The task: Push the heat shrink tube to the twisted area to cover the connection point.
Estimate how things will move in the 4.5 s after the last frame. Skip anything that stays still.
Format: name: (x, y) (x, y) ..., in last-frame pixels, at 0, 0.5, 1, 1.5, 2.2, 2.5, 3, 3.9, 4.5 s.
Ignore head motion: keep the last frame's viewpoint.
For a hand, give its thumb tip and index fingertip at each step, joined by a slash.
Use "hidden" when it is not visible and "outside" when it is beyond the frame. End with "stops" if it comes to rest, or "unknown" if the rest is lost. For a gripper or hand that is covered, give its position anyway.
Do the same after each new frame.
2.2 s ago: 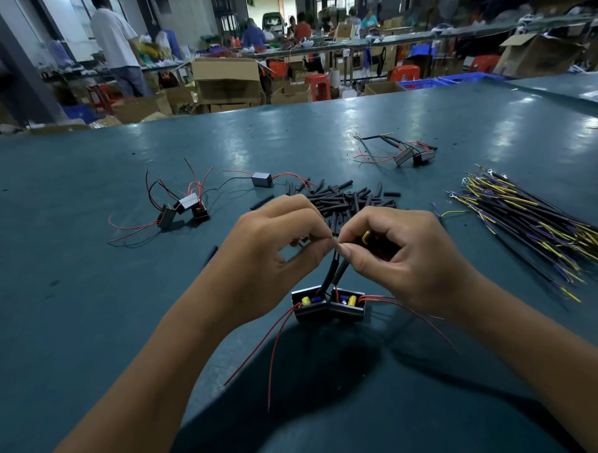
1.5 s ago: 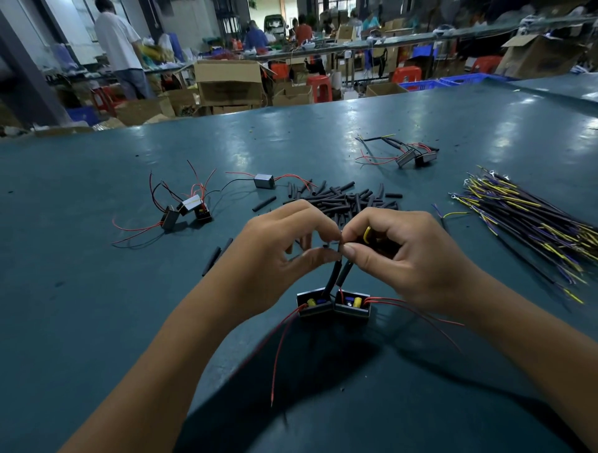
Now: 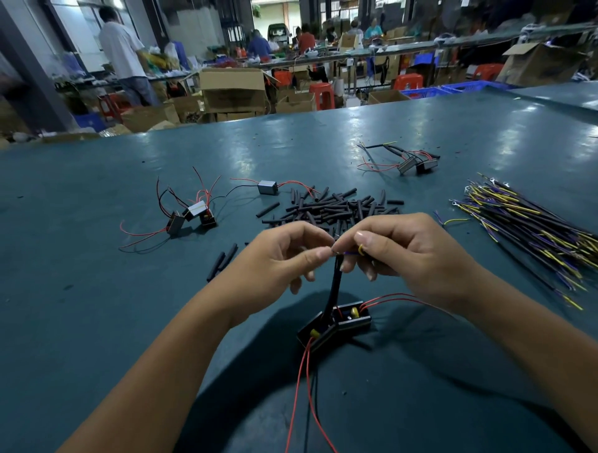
black cable with yellow and purple wires: (366, 253) (394, 273) (404, 287) (399, 286) (360, 236) (363, 234) (361, 235) (370, 246) (371, 252)
black heat shrink tube: (338, 271) (338, 291) (338, 290) (332, 284) (338, 288) (341, 287) (340, 288) (344, 296) (343, 299)
left hand: (326, 252)/(331, 250) (333, 265)/(333, 269) (332, 260)/(329, 269) (329, 254)/(331, 265) (333, 257)/(334, 267) (333, 257)/(332, 267) (332, 256)/(336, 266) (334, 245)/(332, 246) (338, 246)/(332, 248)
right hand: (358, 235)/(336, 250) (357, 259)/(356, 263) (356, 253)/(358, 261) (352, 256)/(342, 252) (339, 247)/(345, 255) (345, 244)/(350, 253) (338, 247)/(342, 253) (340, 251)/(345, 258) (339, 255)/(344, 261)

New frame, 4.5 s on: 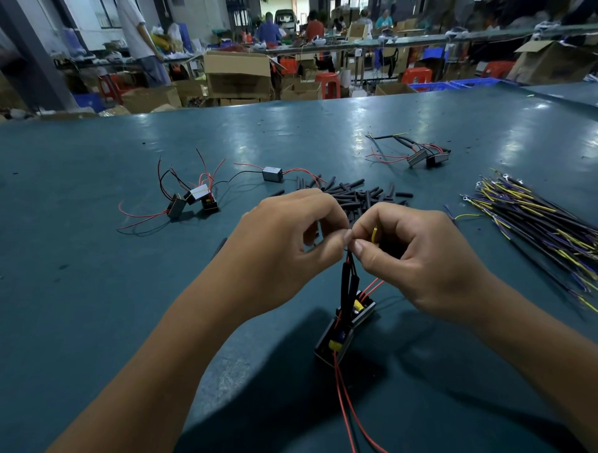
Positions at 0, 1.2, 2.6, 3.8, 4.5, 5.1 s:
pair of small driver modules with red wires: (346, 329) (345, 328) (346, 328) (352, 317) stops
black cable with yellow and purple wires: (385, 242) (390, 245) (390, 250) (401, 242) (388, 260) (401, 243)
black heat shrink tube: (353, 290) (356, 292) (356, 297) (363, 287) (361, 296) (365, 293)
left hand: (350, 234)/(343, 236) (337, 239)/(338, 243) (345, 249)/(346, 257) (353, 232)/(348, 240) (354, 260)/(341, 271) (356, 238)/(352, 238)
right hand: (350, 244)/(355, 250) (353, 248)/(361, 254) (352, 253)/(357, 256) (360, 242)/(364, 245) (357, 251)/(357, 251) (359, 248)/(368, 251)

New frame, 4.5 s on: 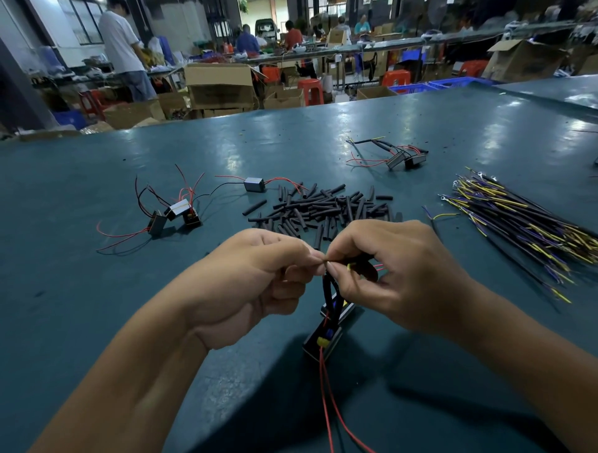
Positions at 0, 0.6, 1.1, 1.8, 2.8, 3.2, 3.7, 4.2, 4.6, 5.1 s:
pair of small driver modules with red wires: (331, 329) (332, 329) (330, 329) (331, 330) (329, 328) (331, 329) (336, 336) (336, 341) (335, 303) (320, 291)
black cable with yellow and purple wires: (363, 268) (373, 251) (366, 261) (373, 250) (366, 263) (371, 249) (373, 242) (371, 260) (375, 227) (372, 221)
black heat shrink tube: (327, 290) (331, 291) (327, 293) (332, 290) (326, 288) (331, 287) (335, 289) (331, 291) (338, 254) (328, 246)
black heat shrink tube: (337, 306) (341, 302) (339, 304) (342, 302) (339, 300) (341, 298) (346, 299) (343, 300) (345, 259) hidden
left hand: (329, 271)/(315, 283) (329, 248)/(326, 249) (333, 260)/(320, 265) (322, 255)/(326, 248) (324, 252)/(321, 263) (322, 243)/(319, 243) (319, 235)/(318, 235) (320, 246)/(328, 248) (351, 276)/(333, 274) (327, 262)/(326, 263)
right hand: (332, 261)/(332, 261) (334, 258)/(342, 261) (332, 263)/(336, 264) (336, 256)/(344, 260) (336, 256)/(338, 256) (336, 253)/(342, 257) (335, 250)/(345, 257) (342, 257)/(344, 257) (343, 225)/(351, 234) (349, 230)/(343, 218)

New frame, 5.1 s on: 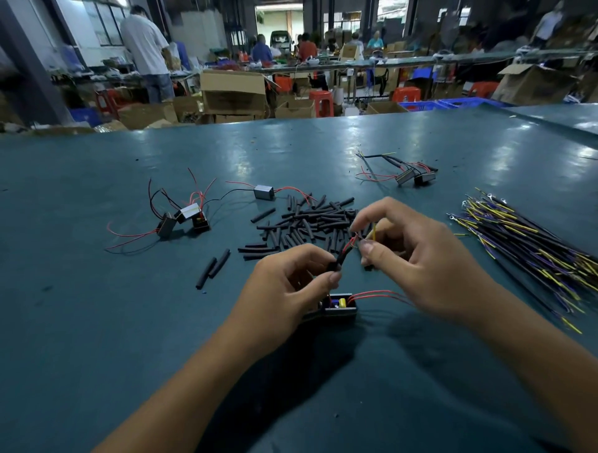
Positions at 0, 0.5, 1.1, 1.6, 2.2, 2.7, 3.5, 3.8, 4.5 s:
pair of small driver modules with red wires: (329, 305) (333, 311) (328, 312) (328, 313) (329, 312) (328, 313) (325, 320) (325, 318) (325, 324)
black cable with yellow and purple wires: (385, 239) (391, 253) (392, 256) (391, 259) (392, 258) (392, 261) (390, 260) (392, 257) (389, 262)
left hand: (337, 277)/(336, 277) (345, 283)/(347, 281) (336, 273)/(338, 283) (335, 273)/(340, 281) (339, 286)/(332, 279) (346, 276)/(342, 272) (342, 276)/(345, 269) (339, 276)/(341, 269) (344, 268)/(344, 262)
right hand: (361, 247)/(356, 234) (357, 255)/(363, 235) (356, 247)/(343, 222) (358, 252)/(352, 244) (359, 257)/(357, 256) (359, 262)/(354, 258) (356, 260)/(356, 259) (361, 260)/(351, 246) (363, 259)/(342, 220)

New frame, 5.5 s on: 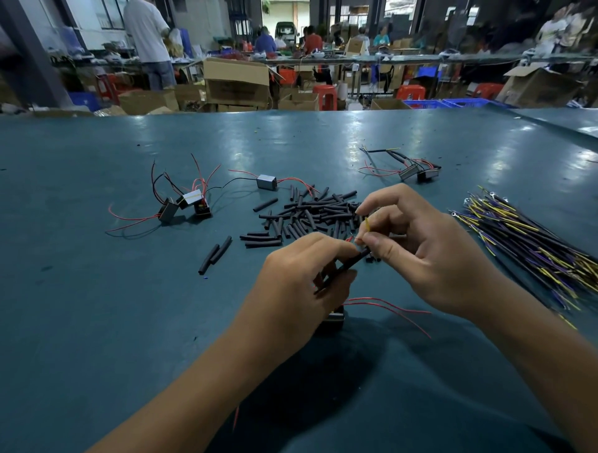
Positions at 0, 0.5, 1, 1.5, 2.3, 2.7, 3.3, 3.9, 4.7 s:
pair of small driver modules with red wires: (334, 319) (337, 317) (331, 311) (329, 314) (321, 310) (323, 302) (320, 296) (317, 294) (317, 305)
black cable with yellow and purple wires: (388, 235) (392, 241) (391, 243) (395, 248) (393, 252) (401, 248) (390, 251) (393, 244) (399, 241)
black heat shrink tube: (346, 264) (340, 266) (338, 261) (335, 255) (342, 259) (339, 256) (340, 256) (346, 254) (347, 252)
left hand: (348, 269)/(353, 252) (349, 261)/(354, 247) (351, 245)/(356, 250) (345, 251)/(351, 259) (346, 268)/(348, 261) (340, 257)/(346, 247) (338, 258)/(340, 247) (337, 255)/(345, 249) (351, 259)/(348, 253)
right hand: (365, 235)/(359, 209) (357, 238)/(355, 229) (365, 243)/(356, 231) (359, 251)/(354, 251) (362, 250)/(362, 252) (362, 246)/(365, 248) (362, 246)/(361, 250) (370, 249)/(357, 242) (370, 237)/(356, 235)

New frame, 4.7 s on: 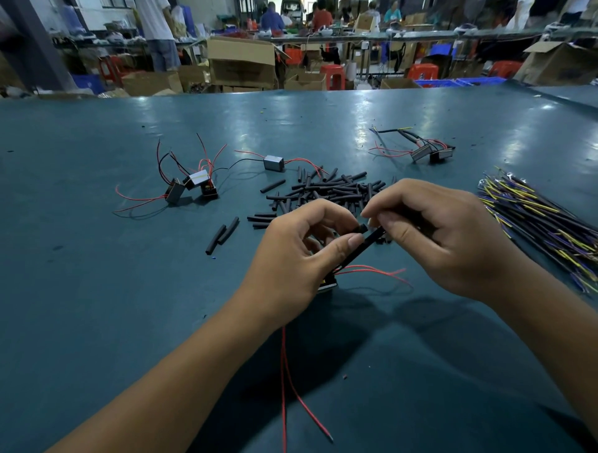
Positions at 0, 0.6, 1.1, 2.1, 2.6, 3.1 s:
pair of small driver modules with red wires: (327, 284) (327, 284) (322, 288) (320, 289) (329, 296) (342, 291)
black cable with yellow and purple wires: (413, 219) (415, 220) (417, 221) (400, 226) (387, 203) (401, 191)
black heat shrink tube: (358, 231) (362, 228) (362, 226) (349, 228) (347, 220) (355, 232)
black heat shrink tube: (366, 243) (363, 241) (359, 241) (355, 232) hidden hidden
left hand: (362, 238)/(359, 232) (351, 238)/(360, 218) (353, 231)/(352, 231) (341, 234)/(340, 238) (350, 227)/(347, 233) (348, 242)/(365, 212)
right hand: (382, 215)/(368, 213) (377, 215)/(370, 213) (380, 208)/(371, 210) (370, 221)/(369, 217) (352, 215)/(349, 227) (360, 213)/(360, 219)

